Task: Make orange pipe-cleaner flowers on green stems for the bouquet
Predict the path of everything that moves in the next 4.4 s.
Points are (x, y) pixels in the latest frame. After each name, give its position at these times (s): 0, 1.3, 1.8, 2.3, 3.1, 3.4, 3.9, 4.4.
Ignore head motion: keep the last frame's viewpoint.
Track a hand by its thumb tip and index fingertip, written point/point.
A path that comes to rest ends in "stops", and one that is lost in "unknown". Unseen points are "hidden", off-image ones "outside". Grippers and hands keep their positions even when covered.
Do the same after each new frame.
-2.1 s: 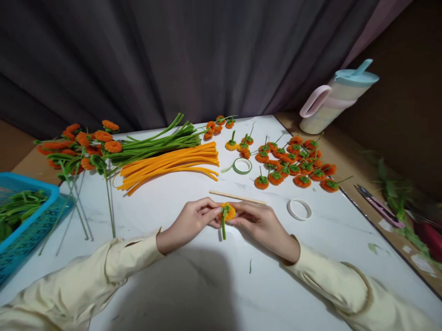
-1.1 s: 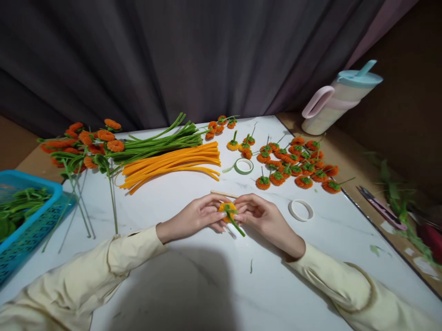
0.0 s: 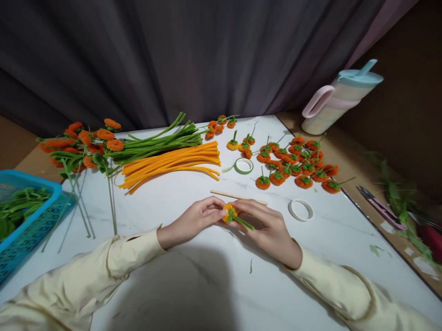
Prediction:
orange pipe-cleaner flower with green stem: (230, 214) (231, 218) (231, 222) (231, 218) (230, 212) (230, 211) (222, 205) (226, 215)
left hand: (229, 212)/(229, 212) (227, 211)/(235, 213) (229, 218)/(234, 219) (227, 211)/(237, 215) (226, 206)/(238, 211) (222, 200)/(238, 207) (220, 198)/(230, 195) (222, 227)/(242, 201)
right hand: (233, 221)/(228, 207) (231, 225)/(224, 203) (232, 225)/(221, 213) (231, 223)/(222, 206) (229, 218)/(220, 202) (229, 218)/(221, 197) (236, 217)/(230, 189) (235, 226)/(233, 207)

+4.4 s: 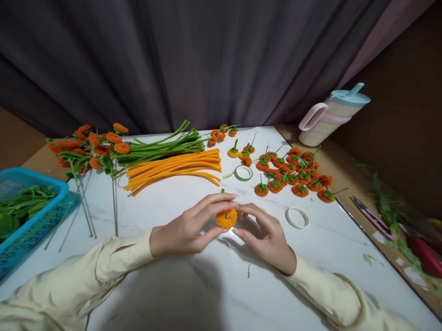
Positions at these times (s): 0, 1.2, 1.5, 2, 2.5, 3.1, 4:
left hand: (223, 229)/(242, 205) (227, 230)/(234, 209) (229, 229)/(232, 210) (228, 226)/(229, 205) (222, 202)/(231, 204) (227, 216)/(232, 206) (232, 221)/(235, 219)
right hand: (235, 229)/(234, 211) (236, 228)/(233, 212) (236, 225)/(232, 214) (237, 215)/(234, 210) (244, 219)/(231, 216) (239, 220)/(229, 214) (233, 219)/(228, 220)

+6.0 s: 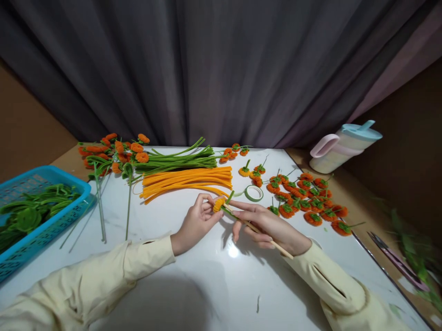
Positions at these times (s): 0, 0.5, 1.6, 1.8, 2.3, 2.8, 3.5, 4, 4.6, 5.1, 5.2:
orange pipe-cleaner flower with green stem: (220, 205) (220, 206) (221, 210) (221, 211) (223, 213) (223, 216) (223, 211) (222, 206) (213, 204) (217, 214) (218, 216)
thin wooden stick: (261, 234) (263, 227) (262, 241) (263, 243) (259, 244) (260, 246) (260, 246) (261, 244) (258, 230) (252, 235) (246, 261)
left hand: (223, 212)/(212, 205) (225, 212)/(222, 200) (227, 214)/(225, 200) (226, 214)/(225, 204) (223, 210)/(222, 203) (224, 210)/(223, 208) (226, 214)/(222, 204) (226, 213)/(232, 203) (215, 197)/(224, 200) (219, 205)/(230, 214) (220, 206)/(228, 217)
right hand: (234, 211)/(222, 201) (236, 211)/(222, 205) (230, 219)/(219, 212) (230, 220)/(219, 219) (230, 220)/(233, 239) (232, 225)/(235, 240) (231, 222)/(234, 238) (230, 217)/(231, 233) (237, 211)/(231, 206) (239, 216)/(233, 219) (238, 217)/(230, 218)

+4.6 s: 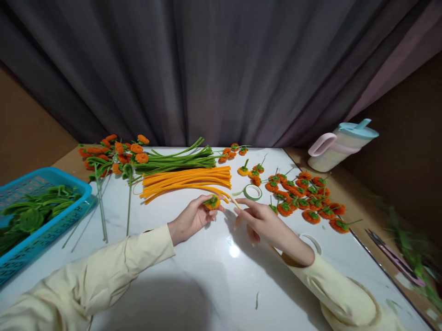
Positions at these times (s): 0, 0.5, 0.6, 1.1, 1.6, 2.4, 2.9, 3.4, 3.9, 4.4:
orange pipe-cleaner flower with green stem: (212, 203) (216, 213) (217, 214) (219, 219) (219, 221) (224, 219) (224, 219) (225, 220) (227, 222) (228, 225)
thin wooden stick: (256, 228) (249, 232) (243, 256) stops
left hand: (214, 196)/(223, 199) (218, 204)/(229, 212) (219, 205)/(226, 216) (224, 210)/(225, 223) (224, 203)/(224, 226) (224, 210)/(227, 222) (223, 215)/(227, 221) (225, 218)/(221, 223) (229, 212)/(220, 222) (231, 223)/(222, 239)
right hand: (235, 209)/(230, 205) (237, 215)/(231, 218) (237, 216)/(229, 217) (229, 222)/(223, 219) (228, 220)/(220, 221) (231, 217)/(226, 218) (241, 217)/(228, 217) (237, 228)/(232, 226) (237, 232)/(233, 227) (236, 235)/(233, 231)

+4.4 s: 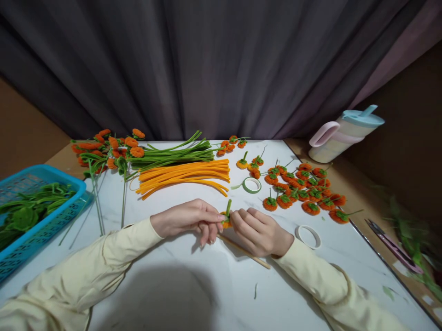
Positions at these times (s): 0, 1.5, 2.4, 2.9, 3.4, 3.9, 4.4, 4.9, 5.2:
orange pipe-cleaner flower with green stem: (227, 219) (230, 209) (229, 211) (228, 211) (229, 216) (231, 212) (231, 213) stops
left hand: (229, 217)/(220, 233) (224, 199)/(216, 211) (226, 210)/(223, 217) (226, 218)/(226, 218) (229, 225)/(228, 227) (235, 207)/(238, 207) (231, 214)/(239, 208) (231, 206)/(235, 208) (220, 202)/(224, 202)
right hand: (235, 228)/(232, 225) (245, 227)/(239, 226) (242, 225)/(231, 219) (246, 226)/(232, 230) (237, 223)/(237, 230) (242, 216)/(239, 227) (240, 213)/(238, 221) (242, 221)/(236, 221) (241, 218)/(238, 220)

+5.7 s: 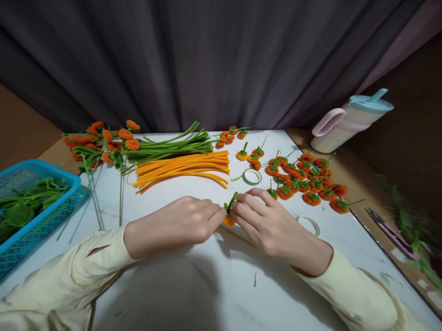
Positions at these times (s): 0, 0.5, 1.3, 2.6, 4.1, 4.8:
orange pipe-cleaner flower with green stem: (229, 216) (226, 215) (232, 212) (233, 218) (233, 199) (230, 205)
left hand: (212, 217)/(216, 222) (210, 223)/(210, 229) (222, 218)/(228, 213) (221, 225)/(222, 226) (230, 208)/(231, 191) (231, 201)/(235, 197)
right hand: (235, 218)/(234, 220) (230, 221)/(230, 223) (244, 220)/(235, 217) (249, 235)/(240, 228) (254, 208)/(246, 208) (237, 216)/(234, 205)

